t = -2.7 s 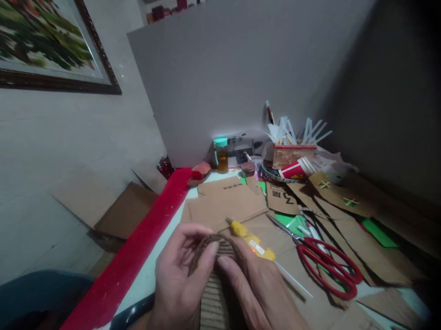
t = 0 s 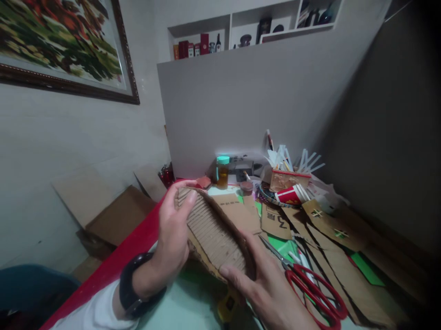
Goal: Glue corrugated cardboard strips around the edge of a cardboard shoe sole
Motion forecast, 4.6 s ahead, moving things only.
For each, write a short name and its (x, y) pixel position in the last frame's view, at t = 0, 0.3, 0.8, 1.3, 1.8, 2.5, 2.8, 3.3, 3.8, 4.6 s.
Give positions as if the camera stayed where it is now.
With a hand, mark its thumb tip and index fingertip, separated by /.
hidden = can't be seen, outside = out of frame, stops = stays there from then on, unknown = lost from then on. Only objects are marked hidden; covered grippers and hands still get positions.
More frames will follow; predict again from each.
cardboard shoe sole: (216, 237) (220, 229) (210, 285) (244, 289) (245, 291) (221, 258) (224, 270) (232, 282) (233, 283) (232, 287)
left hand: (198, 189)/(197, 185) (179, 184)/(197, 179) (217, 234)/(234, 236) (232, 236)/(269, 244) (227, 236)/(251, 231) (206, 213)/(230, 209) (216, 219)/(243, 213) (226, 231)/(255, 230) (223, 233)/(252, 236) (221, 238)/(234, 225)
right hand: (224, 262)/(227, 228) (241, 243)/(240, 216) (245, 254)/(234, 229) (266, 231)/(245, 220) (265, 234)/(249, 223) (250, 254)/(234, 225) (232, 248)/(234, 215) (252, 246)/(242, 241) (252, 252)/(246, 249) (250, 259)/(240, 246)

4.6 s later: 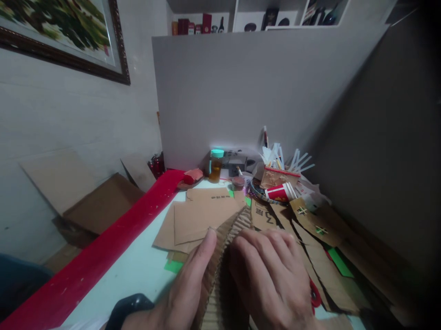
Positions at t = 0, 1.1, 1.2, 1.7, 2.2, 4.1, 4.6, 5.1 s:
cardboard shoe sole: (220, 282) (213, 261) (215, 260) (219, 280) outside (165, 267) (135, 248) (139, 242)
left hand: (212, 233)/(226, 220) (206, 210)/(236, 225) (210, 213)/(235, 227) (210, 246)/(215, 231) (207, 306)/(210, 276) unknown
right hand: (241, 255)/(231, 242) (261, 217)/(260, 220) (255, 220)/(249, 216) (237, 255)/(232, 229) (234, 309)/(221, 263) (164, 328)/(162, 293) unknown

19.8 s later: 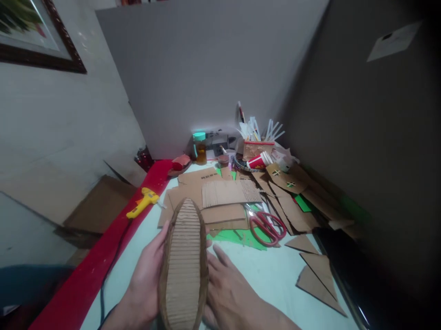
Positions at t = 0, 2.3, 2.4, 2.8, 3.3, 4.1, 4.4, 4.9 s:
cardboard shoe sole: (185, 268) (217, 219) stops
small round ashtray with cigarette: (223, 159) (223, 159) (223, 159) (223, 159) (223, 159) (221, 158) (221, 157) (251, 166)
left hand: (177, 225)/(200, 225) (227, 209)/(224, 192) (232, 211)/(227, 191) (236, 210)/(231, 191) (234, 212)/(230, 190) (232, 209)/(229, 189) (233, 211)/(230, 189) (228, 202)/(230, 193)

